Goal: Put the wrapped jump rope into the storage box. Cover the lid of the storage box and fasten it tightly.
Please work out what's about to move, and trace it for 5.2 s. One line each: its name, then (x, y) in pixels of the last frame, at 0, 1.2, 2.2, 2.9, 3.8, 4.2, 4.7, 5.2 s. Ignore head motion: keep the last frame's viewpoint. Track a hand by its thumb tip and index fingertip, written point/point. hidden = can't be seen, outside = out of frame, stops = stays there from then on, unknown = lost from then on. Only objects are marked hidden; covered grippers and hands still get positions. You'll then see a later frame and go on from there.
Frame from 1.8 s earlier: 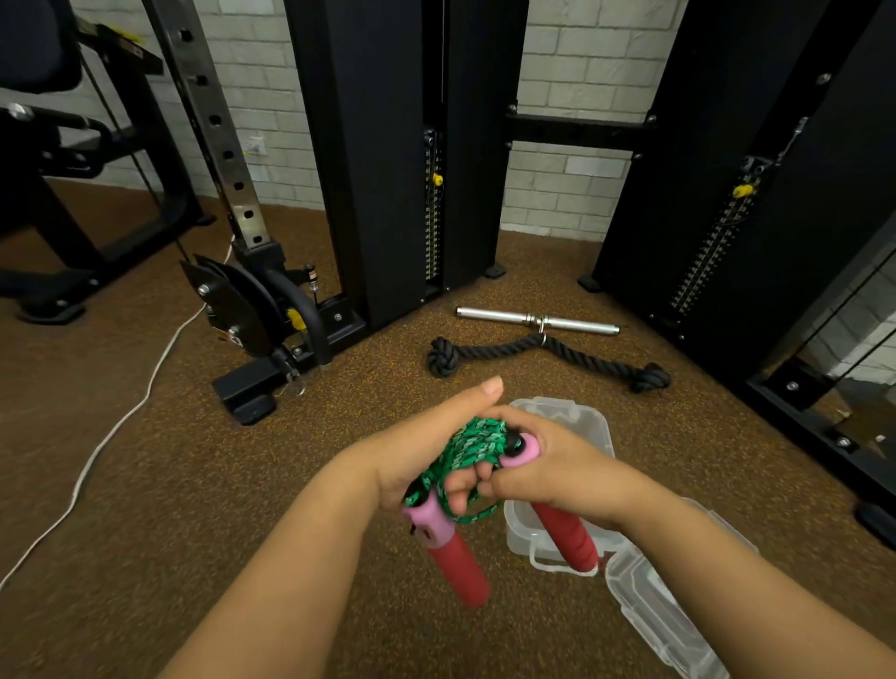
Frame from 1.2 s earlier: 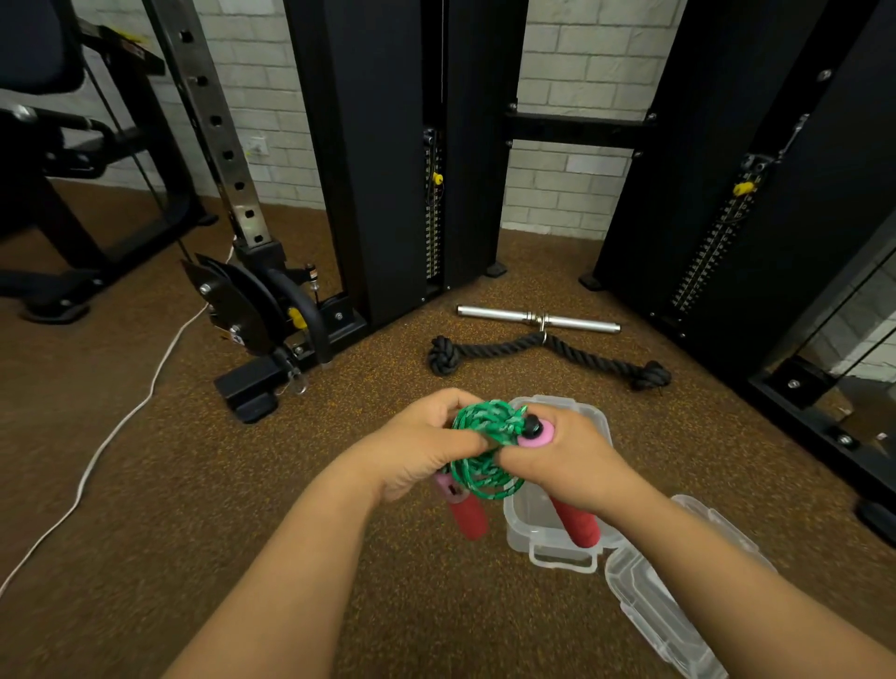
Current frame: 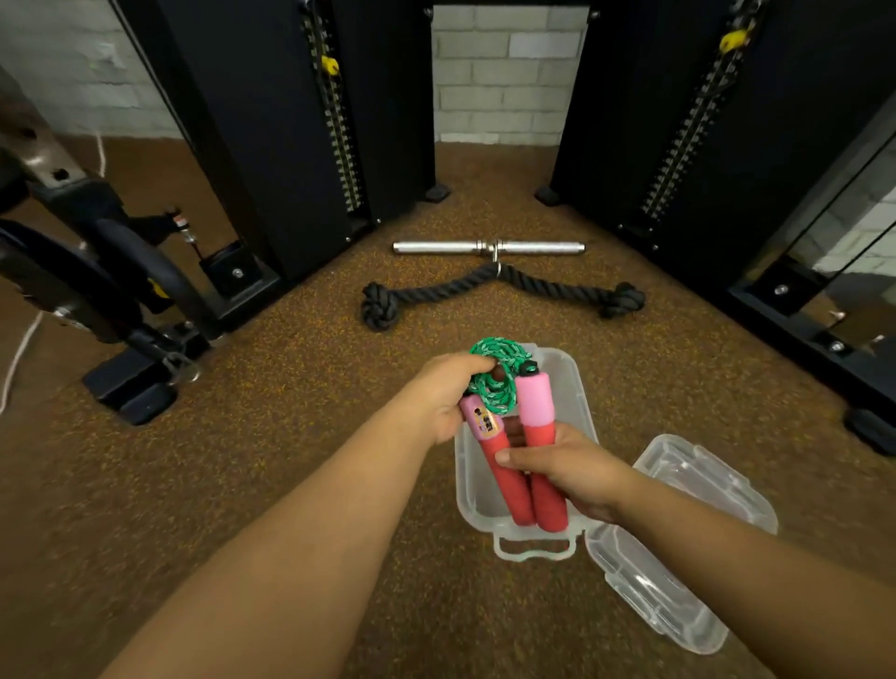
green jump rope with red and pink handles: (514, 427) (515, 456) (505, 452) stops
clear plastic lid with handle: (679, 539) (679, 539) (679, 539) (675, 531) (701, 501) (668, 463) (539, 411) (517, 434)
left hand: (490, 368)/(502, 368) (506, 416)/(507, 408) (631, 451)/(628, 405) (688, 632)/(679, 577) (724, 526)/(716, 498) (656, 497)/(623, 444) (518, 466)/(493, 432) (485, 480)/(472, 450)
right hand: (497, 458)/(486, 433) (522, 455)/(532, 450) (675, 448)/(665, 422) (727, 619)/(709, 618) (731, 566)/(697, 561) (750, 519)/(729, 510) (630, 459)/(631, 426) (594, 469)/(588, 442)

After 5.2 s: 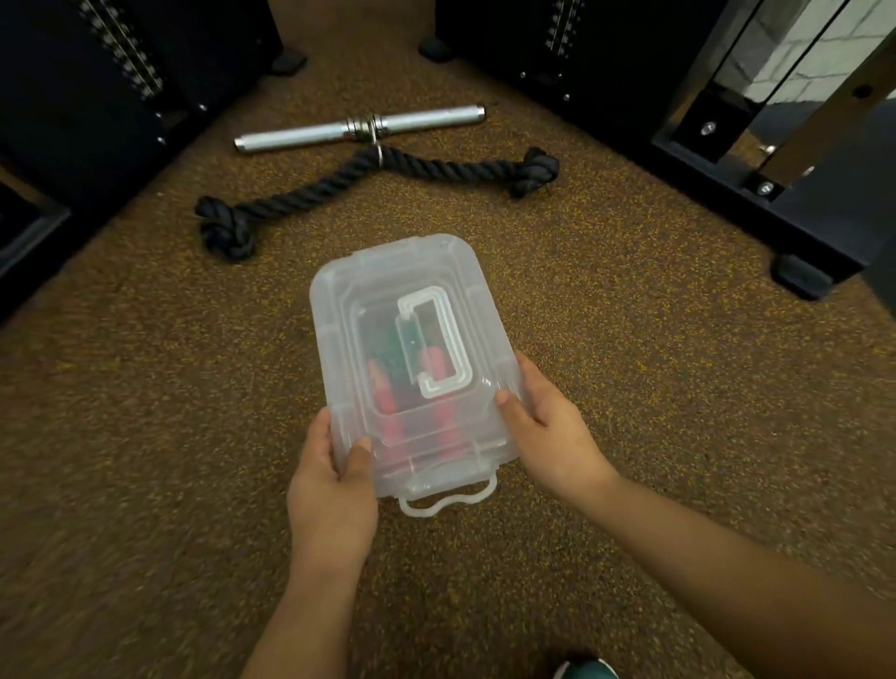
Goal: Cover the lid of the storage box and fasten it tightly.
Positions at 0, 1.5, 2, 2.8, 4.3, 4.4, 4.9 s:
clear plastic lid with handle: (416, 361) (414, 358) (413, 356) (419, 367) (431, 371) stops
left hand: (366, 435)/(348, 399) (448, 477)/(417, 376) (458, 496)/(431, 383) (413, 321)/(359, 269) (369, 255)/(364, 237) (372, 258)/(364, 234) (381, 256)/(352, 229)
right hand: (503, 392)/(492, 359) (486, 535)/(514, 408) (485, 485)/(466, 436) (426, 326)/(433, 292) (395, 215)/(423, 241) (389, 214)/(412, 244) (397, 270)/(389, 241)

